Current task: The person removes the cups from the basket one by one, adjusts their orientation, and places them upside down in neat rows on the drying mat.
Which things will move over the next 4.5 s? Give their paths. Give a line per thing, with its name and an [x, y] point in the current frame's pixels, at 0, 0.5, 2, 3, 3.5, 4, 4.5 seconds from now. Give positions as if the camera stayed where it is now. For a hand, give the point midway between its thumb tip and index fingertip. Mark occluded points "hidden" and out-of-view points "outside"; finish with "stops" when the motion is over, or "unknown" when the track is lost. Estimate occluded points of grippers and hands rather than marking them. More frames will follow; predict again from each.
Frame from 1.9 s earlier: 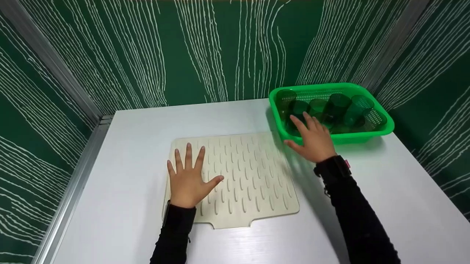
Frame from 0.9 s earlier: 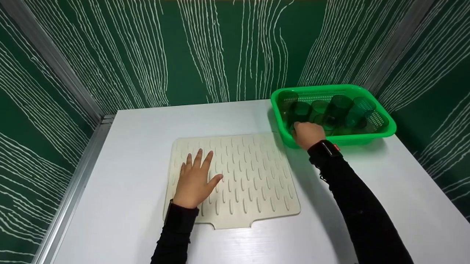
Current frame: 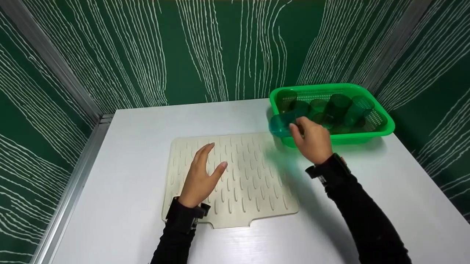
teal translucent cup: [285, 124] [252, 146] [225, 162] [198, 140] [189, 142] stops
left hand: [230, 151] [231, 151] [229, 152] [206, 131] [202, 132] [204, 134] [205, 133]
right hand: [302, 125] [274, 151] [265, 163] [293, 154] [291, 156] [288, 159] [287, 160]

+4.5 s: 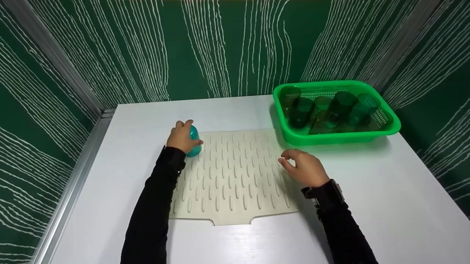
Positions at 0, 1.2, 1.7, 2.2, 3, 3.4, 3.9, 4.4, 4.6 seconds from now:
left hand: [207, 130] [230, 135] [236, 153] [236, 159] stops
right hand: [290, 158] [289, 160] [289, 159] [288, 156] [321, 114] [323, 120] [330, 119] [328, 124] [326, 119]

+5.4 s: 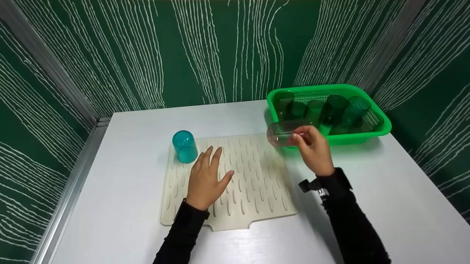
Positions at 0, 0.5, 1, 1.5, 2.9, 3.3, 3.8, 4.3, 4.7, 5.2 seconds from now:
pink translucent cup: [286, 133] [271, 148] [260, 152] [253, 159] [234, 140] [225, 143] stops
left hand: [236, 159] [238, 159] [241, 151] [249, 149] [247, 129] [242, 134] [243, 135] [244, 134] [242, 132] [235, 146]
right hand: [304, 134] [290, 148] [281, 155] [272, 162] [284, 156] [282, 161] [284, 163] stops

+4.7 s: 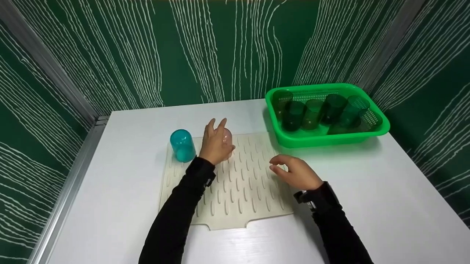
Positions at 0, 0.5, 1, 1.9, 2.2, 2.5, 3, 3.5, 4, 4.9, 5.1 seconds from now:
dark gray cup: [293, 116] [293, 116] [293, 116] [293, 116] [293, 116] [293, 116] [292, 117] [293, 116] [285, 113] [258, 153] [251, 158]
left hand: [239, 131] [233, 145] [232, 163] [233, 169] [232, 170] [233, 170] [233, 170] [234, 168] [235, 166] [242, 161] [239, 157]
right hand: [280, 164] [280, 165] [280, 164] [293, 115] [296, 111] [298, 114] [303, 121] [304, 119] [302, 118] [280, 156] [274, 162]

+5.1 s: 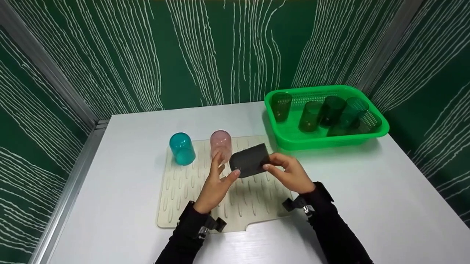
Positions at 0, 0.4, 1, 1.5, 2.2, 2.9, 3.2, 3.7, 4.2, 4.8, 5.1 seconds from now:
dark gray cup: [250, 161] [243, 164] [246, 158] [251, 138] [258, 143] stops
left hand: [238, 159] [239, 156] [245, 147] [256, 129] [273, 135] [275, 132] [276, 132] [274, 131] [267, 138] [225, 158] [222, 164]
right hand: [273, 164] [268, 169] [273, 167] [294, 157] [298, 157] [294, 158] stops

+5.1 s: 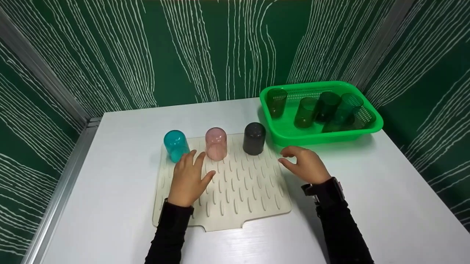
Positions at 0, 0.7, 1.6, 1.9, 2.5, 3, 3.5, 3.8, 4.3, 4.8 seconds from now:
amber translucent cup: [306, 112] [306, 112] [306, 112] [303, 114] [304, 120] [299, 116] [283, 119] [266, 136] [249, 146] [241, 154]
left hand: [218, 161] [215, 164] [217, 166] [218, 166] [217, 166] [217, 166] [219, 166] [222, 165] [225, 161] [228, 153]
right hand: [290, 157] [302, 122] [311, 114] [320, 121] [318, 122] [313, 112] [303, 119] [289, 136] [271, 147] [263, 155]

